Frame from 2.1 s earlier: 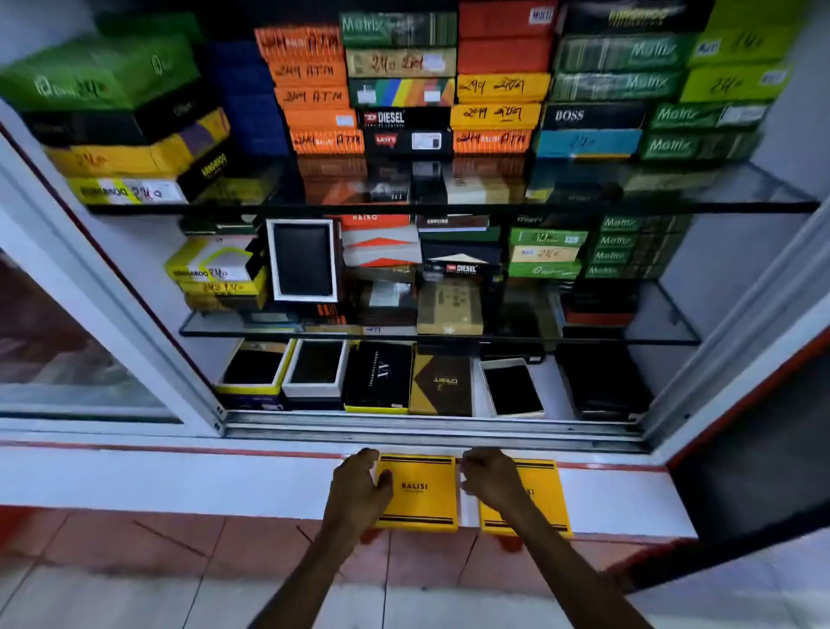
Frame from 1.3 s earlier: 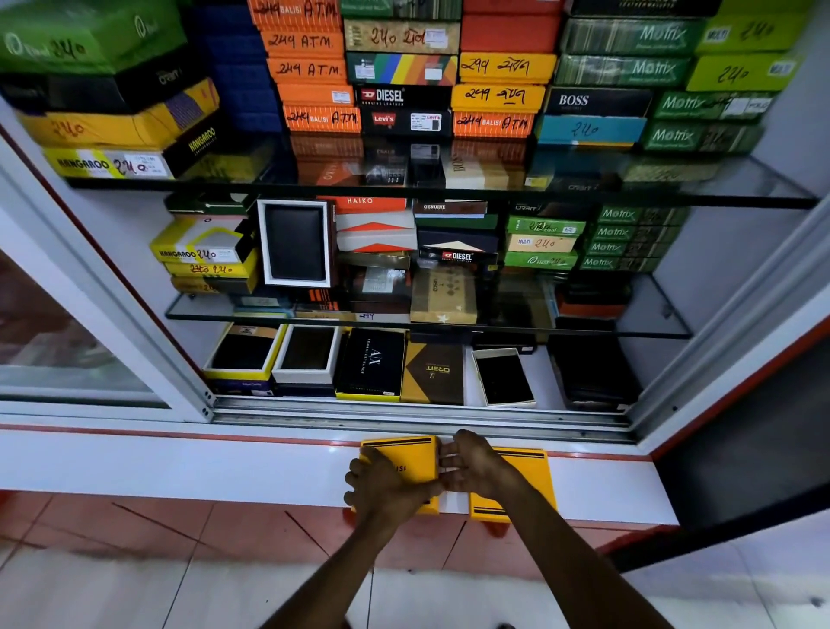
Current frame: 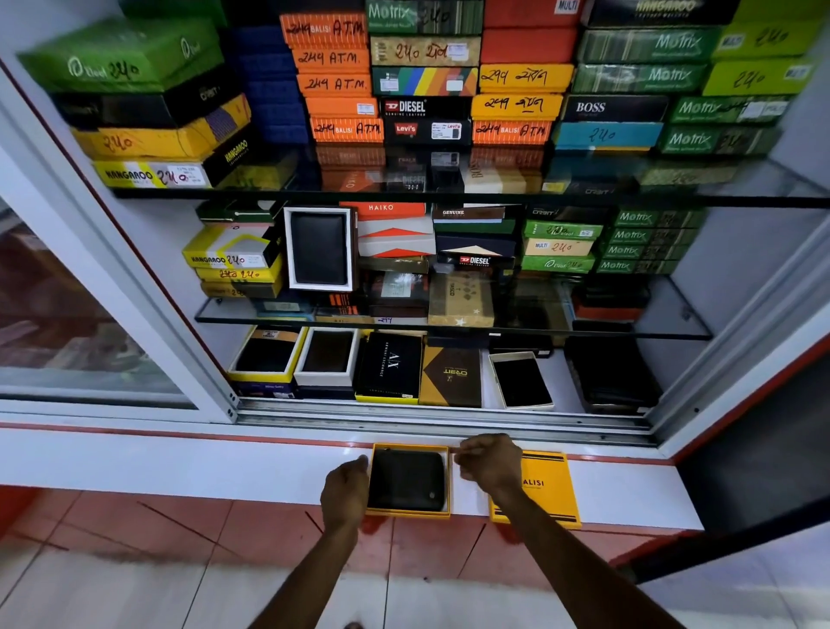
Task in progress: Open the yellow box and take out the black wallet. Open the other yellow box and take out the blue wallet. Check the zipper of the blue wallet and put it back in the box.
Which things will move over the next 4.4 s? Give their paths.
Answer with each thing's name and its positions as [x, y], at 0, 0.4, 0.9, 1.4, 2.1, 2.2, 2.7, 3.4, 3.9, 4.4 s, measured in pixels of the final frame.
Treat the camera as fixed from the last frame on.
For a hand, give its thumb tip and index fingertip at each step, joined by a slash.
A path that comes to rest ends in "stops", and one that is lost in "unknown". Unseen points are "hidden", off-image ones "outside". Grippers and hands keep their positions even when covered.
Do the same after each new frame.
yellow Balisi box lid: [536, 486] [531, 485] [539, 481] [501, 469] hidden hidden hidden hidden hidden hidden
blue zip wallet: hidden hidden hidden [537, 487] [537, 487] [530, 486] [532, 484] [501, 415] [485, 394] [482, 316]
left hand: [363, 460]/[376, 473] [471, 453]/[479, 454] [572, 465]/[486, 441] [505, 441]/[500, 461] [502, 467]/[512, 476] [510, 456]/[517, 466] [501, 432]/[512, 454] [506, 394]/[503, 378] [479, 359]/[486, 351] [442, 303]/[454, 305]
right hand: [463, 465]/[464, 459] [568, 460]/[568, 484] [588, 446]/[559, 472] [582, 482]/[576, 488] [570, 468]/[563, 463] [561, 468]/[559, 467] [540, 461]/[561, 461] [529, 380]/[514, 353] [523, 348]/[511, 340] [555, 305]/[555, 292]

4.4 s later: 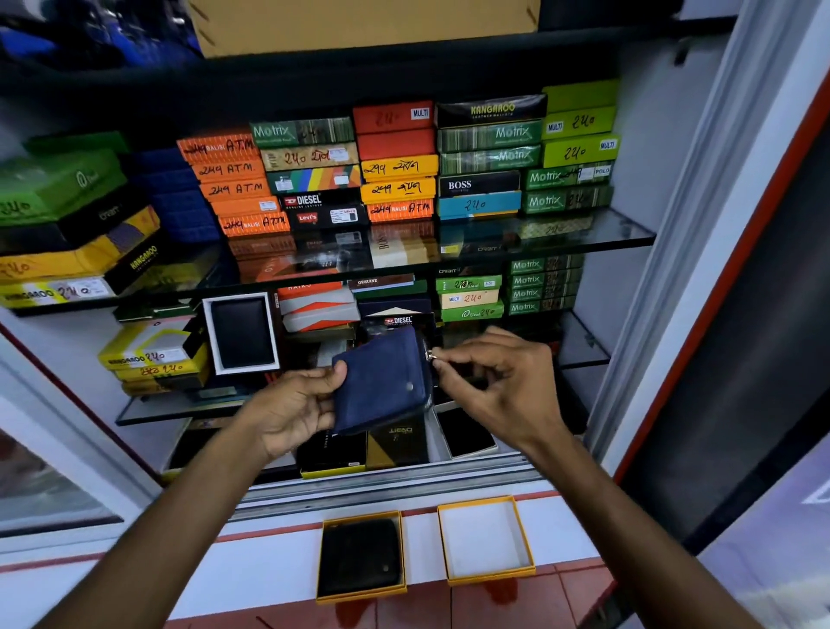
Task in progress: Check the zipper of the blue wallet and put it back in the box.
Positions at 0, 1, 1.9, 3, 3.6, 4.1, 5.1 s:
yellow wallet box: [485, 539] [485, 539] [485, 539] [485, 539] [485, 539] [485, 539] [457, 371]
blue zip wallet: [381, 380] [372, 346] [361, 404] [420, 413] [468, 461] [484, 527] [456, 372]
left hand: [349, 371]/[363, 371] [357, 364]/[374, 368] [326, 384]/[351, 372] [384, 412]/[388, 392] [427, 486]/[435, 479] [460, 529]/[447, 515] [412, 380]/[404, 355]
right hand: [440, 360]/[439, 349] [398, 374]/[396, 367] [409, 339]/[406, 335] [464, 404]/[451, 387] [513, 467]/[509, 454] [514, 516]/[515, 513] [509, 360]/[499, 348]

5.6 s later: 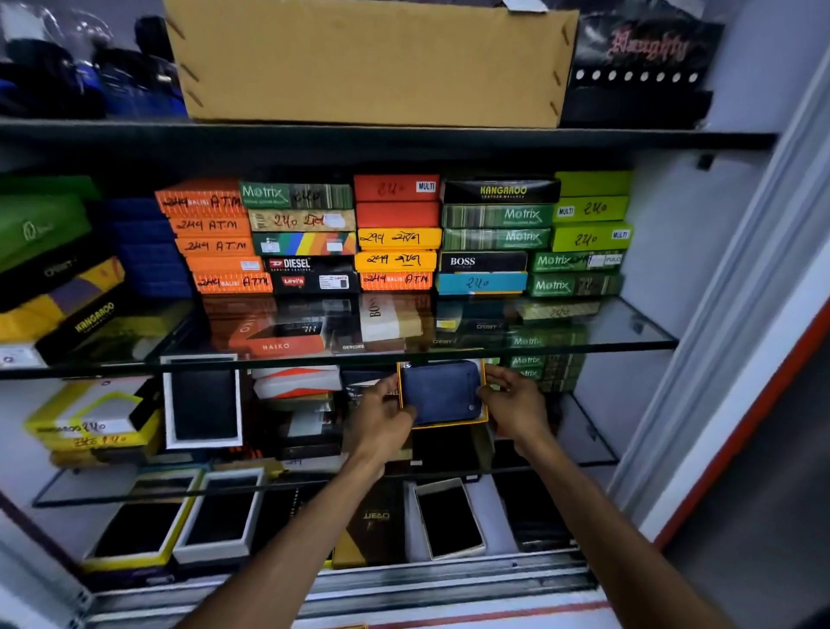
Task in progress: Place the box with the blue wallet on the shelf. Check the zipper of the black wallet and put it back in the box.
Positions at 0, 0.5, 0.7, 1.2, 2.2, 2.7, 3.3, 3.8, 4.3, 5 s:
black zip wallet: outside outside outside outside outside outside [294, 516] [307, 475] [307, 518] [364, 591]
left hand: [414, 412]/[410, 377] [353, 480]/[357, 448] [286, 610]/[292, 595] outside [295, 626]/[295, 603] [261, 602]/[268, 582] [263, 519]/[286, 521] [284, 497]/[322, 493] [273, 525]/[295, 501] [329, 559]/[354, 550]
right hand: [481, 391]/[483, 370] [464, 470]/[454, 448] [377, 618]/[370, 615] outside [302, 579]/[288, 541] [338, 571]/[326, 566] [351, 538]/[347, 538] [325, 559]/[328, 546] [388, 483]/[380, 473] [329, 499]/[322, 479]

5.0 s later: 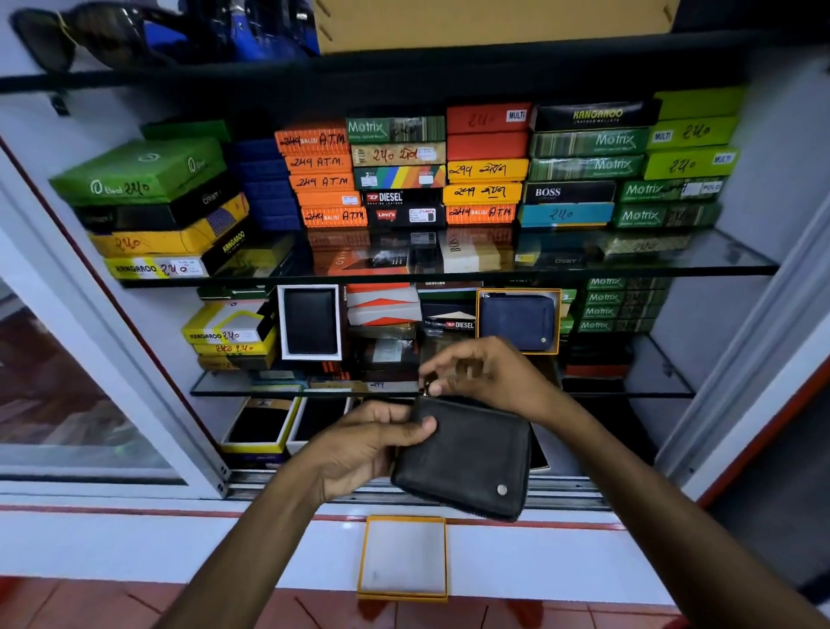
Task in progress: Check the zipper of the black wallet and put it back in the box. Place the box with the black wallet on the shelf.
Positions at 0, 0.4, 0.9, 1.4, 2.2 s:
yellow wallet box: [405, 558] [405, 558] [405, 558] [405, 558] [399, 535]
black zip wallet: [463, 457] [433, 418] [422, 438] [407, 516] [404, 540]
left hand: [436, 428]/[451, 431] [402, 397]/[415, 401] [367, 466]/[390, 442] [383, 520]/[367, 503] [370, 534]/[366, 527]
right hand: [431, 389]/[423, 374] [479, 399]/[462, 402] [478, 451]/[466, 442] [437, 515]/[445, 495] [443, 522]/[442, 521]

